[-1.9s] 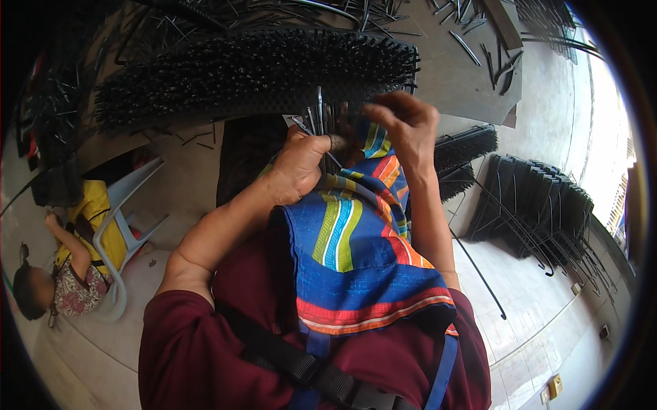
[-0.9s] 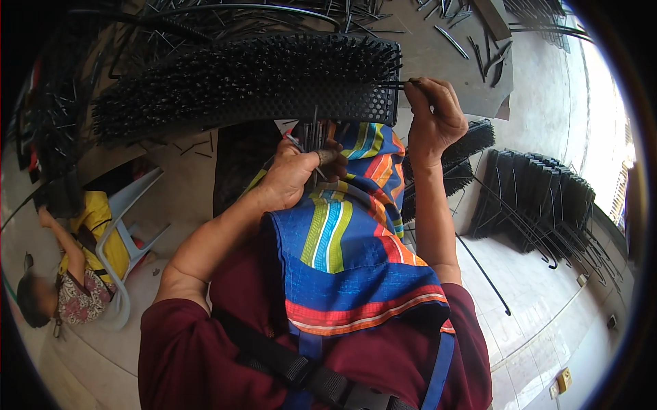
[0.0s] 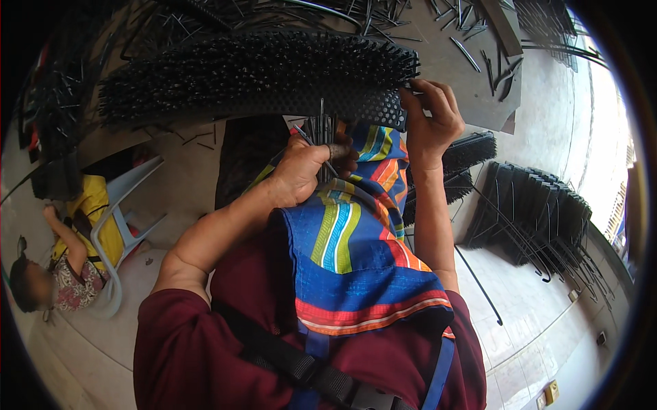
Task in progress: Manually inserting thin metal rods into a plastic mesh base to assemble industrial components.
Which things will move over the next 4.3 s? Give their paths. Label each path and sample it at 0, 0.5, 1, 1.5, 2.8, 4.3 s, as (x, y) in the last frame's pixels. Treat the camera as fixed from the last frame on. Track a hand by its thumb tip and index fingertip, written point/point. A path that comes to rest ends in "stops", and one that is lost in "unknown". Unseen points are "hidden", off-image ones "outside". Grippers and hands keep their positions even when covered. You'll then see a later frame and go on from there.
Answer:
left hand: (346, 148)/(348, 142) (346, 140)/(351, 131) (331, 141)/(339, 138) (341, 154)/(346, 145) stops
right hand: (406, 91)/(412, 87) (356, 119)/(361, 112) (360, 72)/(368, 70) (346, 92)/(350, 77) (351, 128)/(351, 128) (357, 124)/(356, 123)

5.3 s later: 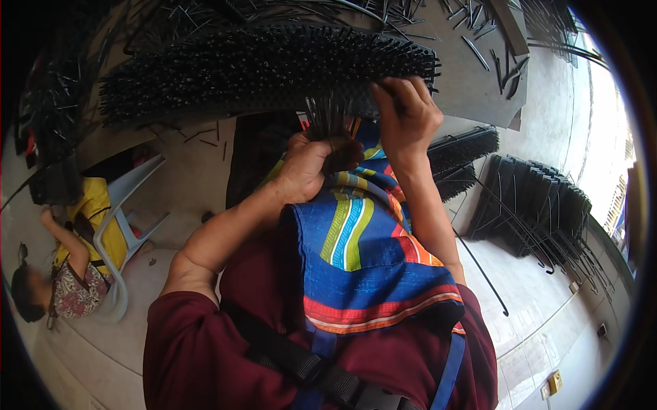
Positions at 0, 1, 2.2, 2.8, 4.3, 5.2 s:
bundle of thin black rods: (328, 121) (333, 119) (337, 124) (336, 121) (345, 121) (353, 125)
left hand: (345, 139)/(351, 135) (349, 139)/(353, 134) (358, 144)/(367, 131) (356, 138)/(361, 132) (360, 138)/(367, 135) (373, 147)/(378, 135)
right hand: (375, 91)/(378, 84) (404, 90)/(410, 83) (369, 124)/(370, 128) (398, 93)/(402, 85) (429, 96)/(437, 95) (386, 123)/(387, 125)

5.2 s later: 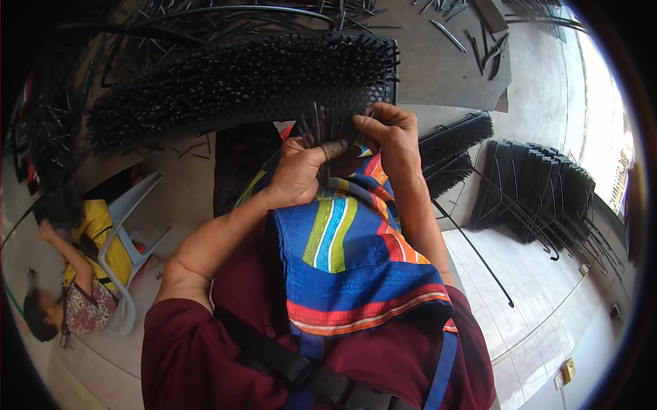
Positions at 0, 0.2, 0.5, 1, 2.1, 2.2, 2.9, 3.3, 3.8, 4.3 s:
bundle of thin black rods: (322, 126) (313, 125) (318, 128) (318, 127) (326, 130) (326, 130) (320, 129) (317, 129) (310, 133) (296, 130)
single thin black rod: (359, 123) (372, 115) (393, 86) (391, 81) hidden hidden hidden hidden hidden hidden
left hand: (345, 146)/(349, 134) (338, 139)/(341, 129) (338, 142)/(342, 133) (340, 144)/(342, 136) (343, 143)/(349, 135) (344, 144)/(351, 135) (334, 138)/(341, 134) (337, 140)/(343, 136) (326, 148)/(337, 145) (314, 140)/(324, 140)
right hand: (356, 120)/(358, 122) (380, 110)/(381, 111) (407, 87)/(415, 85) (402, 84)/(411, 82) (364, 113)/(369, 109) (358, 118)/(363, 115) (398, 85)/(404, 82) (387, 91)/(394, 85) (329, 128)/(330, 132) (321, 120)/(324, 126)

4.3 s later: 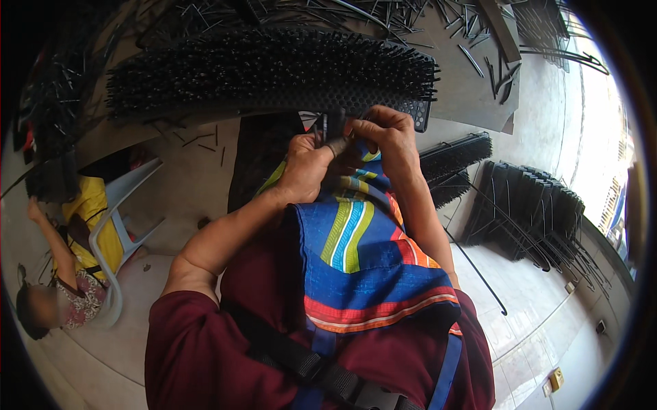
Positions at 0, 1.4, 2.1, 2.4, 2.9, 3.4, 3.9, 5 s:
bundle of thin black rods: (331, 127) (326, 119) (329, 115) (329, 119) (322, 121) (324, 114) (332, 122) (344, 145)
left hand: (347, 139)/(355, 141) (339, 134)/(348, 131) (330, 126)/(343, 124) (335, 124)/(344, 123) (331, 124)/(340, 122) (333, 117)/(340, 116) (341, 130)/(347, 129) (345, 151)/(356, 150)
right hand: (358, 121)/(359, 127) (354, 107)/(360, 103) (390, 94)/(394, 89) (377, 92)/(380, 84) (363, 107)/(362, 98) (352, 125)/(356, 118) (358, 132)/(362, 131) (406, 96)/(410, 94)

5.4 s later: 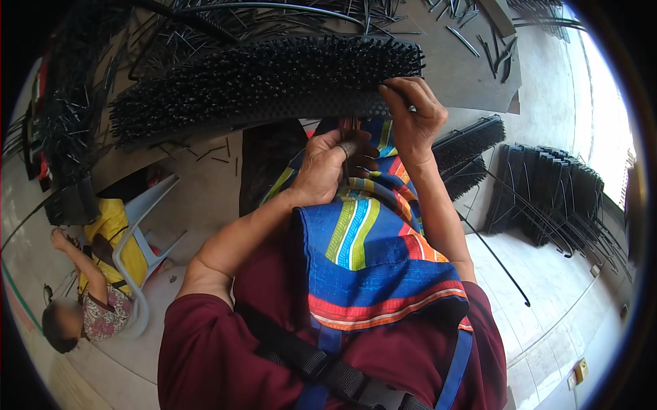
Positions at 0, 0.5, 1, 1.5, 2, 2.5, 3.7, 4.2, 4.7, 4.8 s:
bundle of thin black rods: (348, 135) (347, 133) (348, 145) (353, 145) (360, 143) hidden hidden hidden hidden hidden
left hand: (354, 139)/(367, 136) (350, 135)/(362, 135) (357, 145)/(367, 137) (364, 149)/(372, 138) (370, 148)/(381, 135) (372, 151)/(383, 142) (275, 0)/outside (313, 7)/outside (312, 15)/outside (315, 4)/outside
right hand: (386, 89)/(390, 84) (372, 100)/(377, 101) (410, 89)/(414, 86) (408, 87)/(414, 84) (386, 108)/(389, 101) (427, 88)/(433, 88) (411, 9)/(416, 1) outside outside outside

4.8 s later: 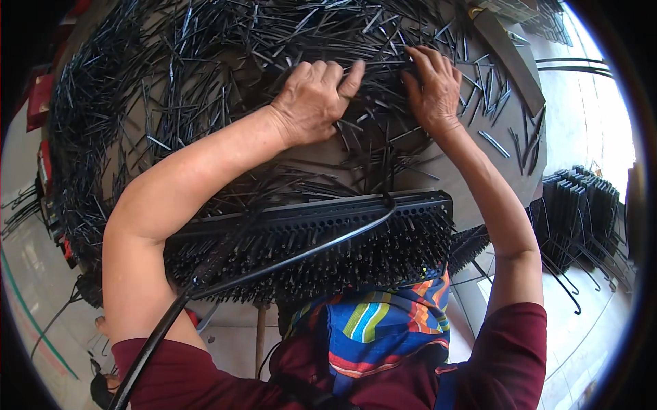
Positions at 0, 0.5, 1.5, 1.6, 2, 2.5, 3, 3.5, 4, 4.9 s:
bundle of thin black rods: (354, 77) (351, 78) (153, 60) (134, 56) (223, 47) (272, 88) (192, 70) (164, 72) (275, 87) (90, 252)
left hand: (329, 120)/(361, 61) (316, 107)/(336, 51) (175, 39)/(179, 37) (181, 38)/(183, 32) (245, 65)/(244, 46) (288, 154)/(281, 125) (213, 43)/(218, 40) (160, 40)/(163, 33) (284, 124)/(275, 98) (79, 247)/(79, 238)
right hand: (404, 76)/(407, 54) (433, 121)/(433, 106) (245, 79)/(248, 65) (275, 37)/(254, 62) (285, 38)/(263, 60) (376, 24)/(361, 13) (219, 143)/(229, 99) (295, 24)/(258, 49) (330, 23)/(319, 9) (323, 312)/(313, 311)

